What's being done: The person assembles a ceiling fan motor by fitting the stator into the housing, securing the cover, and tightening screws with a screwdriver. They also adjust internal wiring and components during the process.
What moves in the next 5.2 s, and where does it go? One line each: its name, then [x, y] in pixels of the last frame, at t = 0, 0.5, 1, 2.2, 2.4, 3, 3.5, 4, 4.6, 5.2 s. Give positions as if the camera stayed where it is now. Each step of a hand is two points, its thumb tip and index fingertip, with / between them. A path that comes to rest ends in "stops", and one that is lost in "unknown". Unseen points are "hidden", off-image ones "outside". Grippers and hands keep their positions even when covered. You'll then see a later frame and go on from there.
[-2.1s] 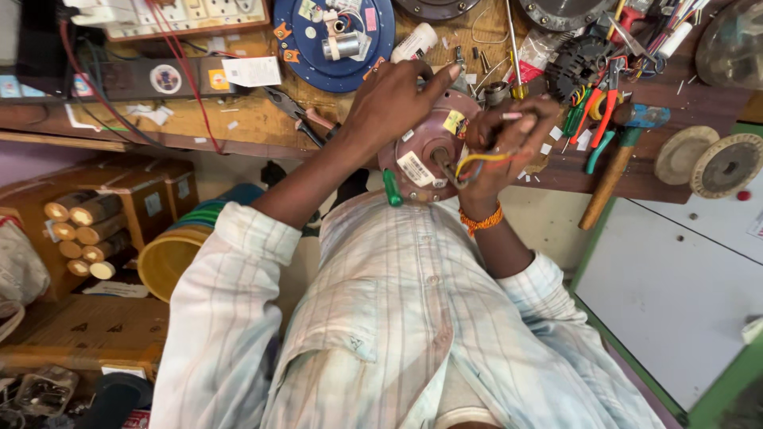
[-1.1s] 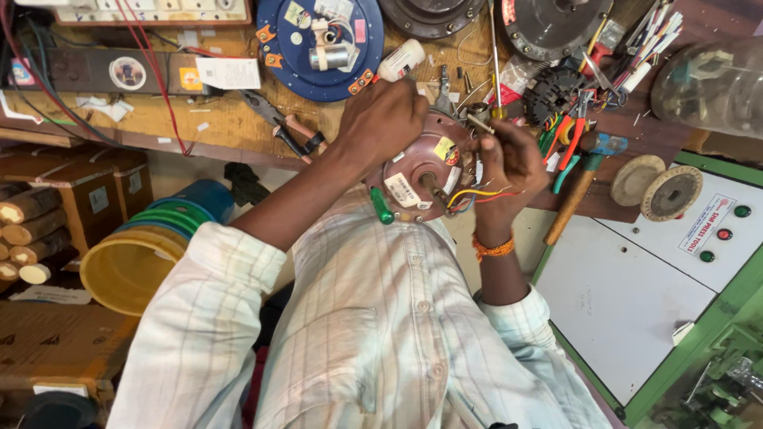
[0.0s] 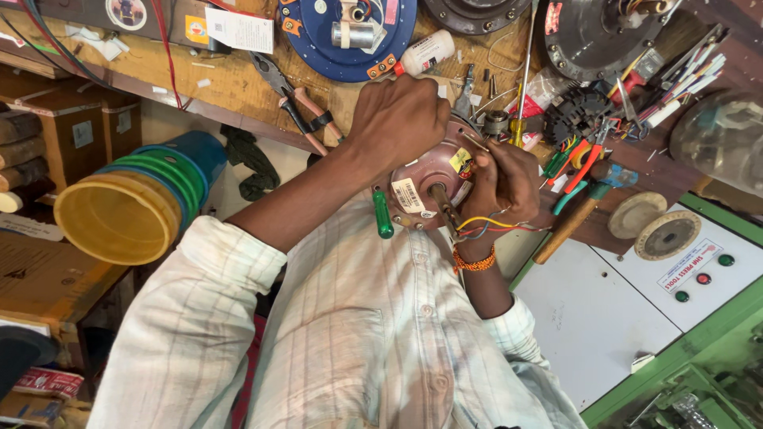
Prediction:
left hand: [442, 99]/[420, 112] [448, 97]/[429, 106] [448, 91]/[429, 101] [451, 84]/[431, 95] [449, 90]/[436, 96] [447, 82]/[430, 87] [436, 79]/[426, 75] [433, 80]/[420, 80] [432, 80]/[423, 77] [431, 78]/[426, 73]
right hand: [485, 149]/[494, 142] [477, 137]/[482, 124] [464, 134]/[467, 113] [464, 129]/[476, 119] [462, 134]/[467, 116] [454, 132]/[472, 120] [457, 130]/[462, 124] [450, 129]/[473, 121] stops

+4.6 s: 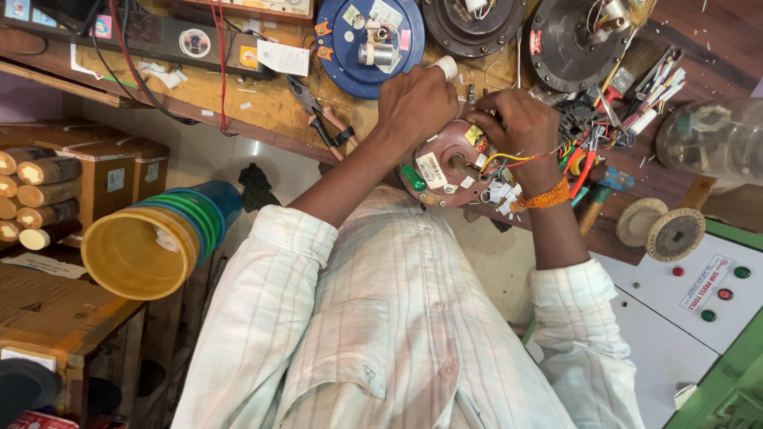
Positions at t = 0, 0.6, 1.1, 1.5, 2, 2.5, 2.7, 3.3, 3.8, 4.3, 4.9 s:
left hand: [447, 83]/[437, 86] [445, 83]/[440, 83] [444, 83]/[434, 86] [444, 84]/[436, 80] [415, 84]/[407, 83] [408, 77]/[404, 79] [421, 68]/[403, 73] [402, 148]/[408, 130] [379, 189]/[374, 157] [350, 191]/[352, 177] [356, 197]/[355, 185]
right hand: [469, 115]/[484, 107] [472, 115]/[485, 107] [465, 113]/[472, 103] [473, 115]/[477, 104] [495, 124]/[500, 126] [487, 168]/[487, 171] [498, 153]/[499, 155] [501, 94]/[509, 91] [500, 89]/[508, 77] [501, 101]/[501, 100] [494, 106]/[501, 103]

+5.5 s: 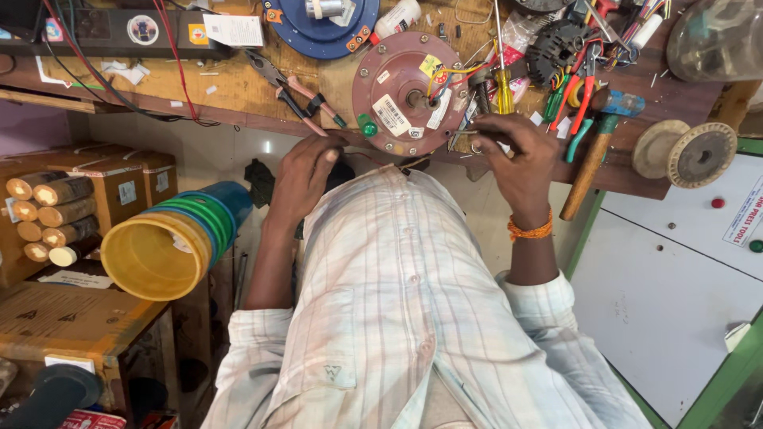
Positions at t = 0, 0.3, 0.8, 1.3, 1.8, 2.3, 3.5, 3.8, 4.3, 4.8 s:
small green-handled screwdriver: [367, 125] [367, 125] [367, 125] [367, 125] [367, 125] [367, 125] [386, 76] [294, 28] [296, 89] [304, 74]
long metal bolt: [467, 132] [460, 142] [450, 135] [453, 131] hidden hidden hidden hidden hidden [389, 115]
left hand: [334, 149]/[339, 142] [335, 149]/[340, 142] [326, 159]/[330, 150] [317, 158]/[326, 149] [319, 154]/[324, 144] [332, 167]/[330, 154] [402, 68]/[385, 45] [321, 46]/[303, 30] [304, 94]/[301, 88] [323, 84]/[307, 57]
right hand: [477, 138]/[484, 122] [463, 142]/[465, 136] [450, 149]/[453, 126] [452, 147]/[461, 125] [526, 102]/[524, 91] [476, 45]/[476, 44] [453, 9]/outside [457, 4]/outside [545, 7]/outside [408, 125]/[405, 112]

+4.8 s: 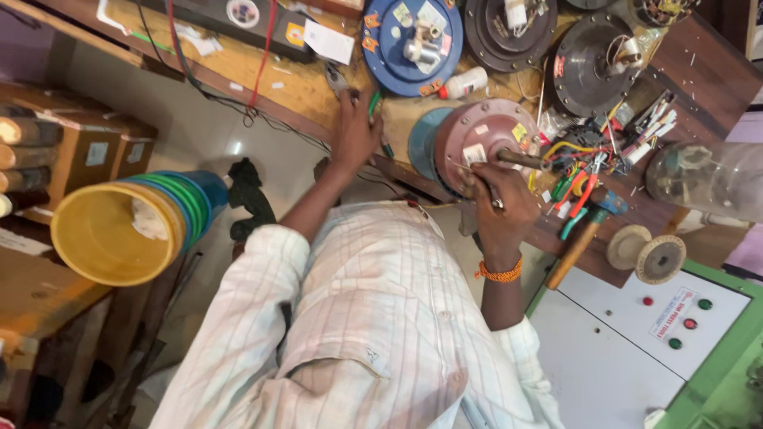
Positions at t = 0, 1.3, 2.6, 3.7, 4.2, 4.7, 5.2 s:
long metal bolt: [464, 168] [483, 206] [544, 222] hidden hidden hidden hidden
left hand: [380, 119]/[376, 92] [450, 176]/[446, 140] [434, 159]/[435, 143] [437, 158]/[436, 136] [436, 147]/[434, 127] [424, 144]/[417, 120] [418, 157]/[413, 148]
right hand: [476, 180]/[482, 170] [500, 207]/[499, 206] [563, 219]/[553, 218] [527, 202]/[521, 200] [484, 235]/[473, 220] [544, 222]/[525, 213] [555, 220]/[549, 213]

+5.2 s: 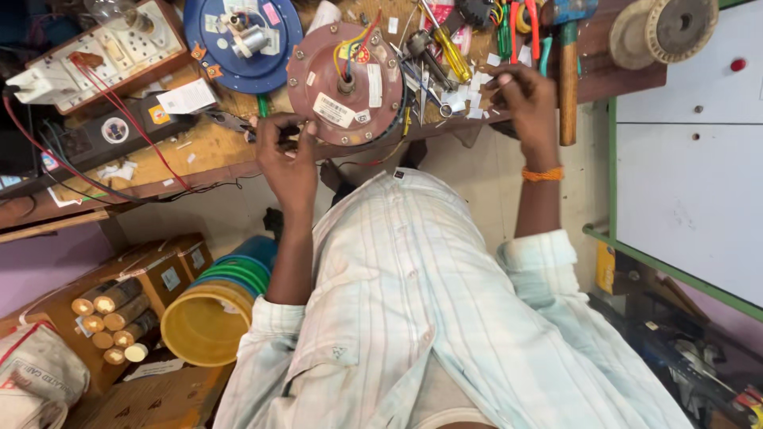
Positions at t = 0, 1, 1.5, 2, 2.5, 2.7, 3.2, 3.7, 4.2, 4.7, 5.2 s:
long yellow-handled screwdriver: [438, 30] [441, 25] [448, 43] [468, 89] [433, 30] [454, 21] [369, 70] [385, 12] [385, 40] [307, 92] [354, 10]
left hand: [311, 126]/[300, 122] [324, 125]/[297, 110] [328, 114]/[305, 91] [344, 104]/[331, 83] [346, 101]/[333, 79] [343, 101]/[338, 81] [344, 105]/[341, 85] [378, 96]/[310, 69] [389, 78]/[298, 45] [390, 75]/[311, 31] [384, 69]/[302, 41]
right hand: [500, 75]/[492, 72] [461, 65]/[469, 34] unknown

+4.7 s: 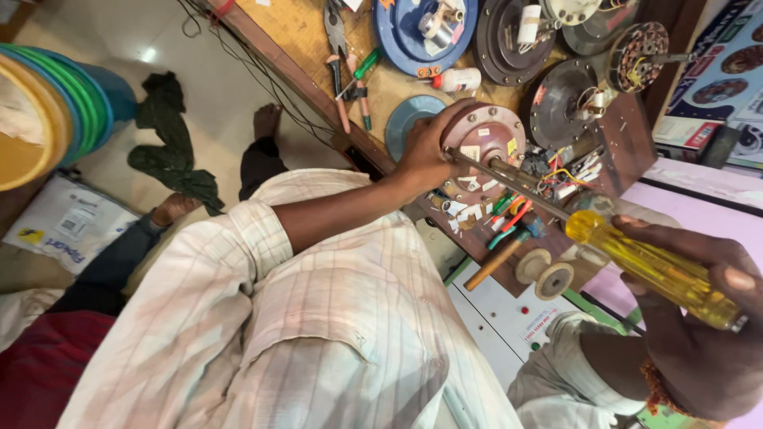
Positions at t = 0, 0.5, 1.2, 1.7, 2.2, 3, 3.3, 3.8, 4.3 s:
long yellow-handled screwdriver: [575, 222] [600, 200] [590, 207] [573, 221] [565, 205] [620, 338] [574, 292] [556, 302] [563, 304]
left hand: [474, 177]/[472, 102] [478, 172]/[461, 97] [476, 176]/[460, 99] [470, 177]/[454, 101] [463, 177]/[452, 105] [437, 202]/[455, 186] [444, 198]/[478, 190] [446, 200]/[473, 196] [446, 203]/[473, 199]
right hand: [637, 268]/[697, 251] [643, 219]/outside [636, 247]/[754, 244] [610, 250]/[682, 239] [582, 230]/[643, 217] [634, 348]/[681, 354] [608, 333]/[632, 334] [582, 347]/[605, 360] [576, 348]/[614, 378]

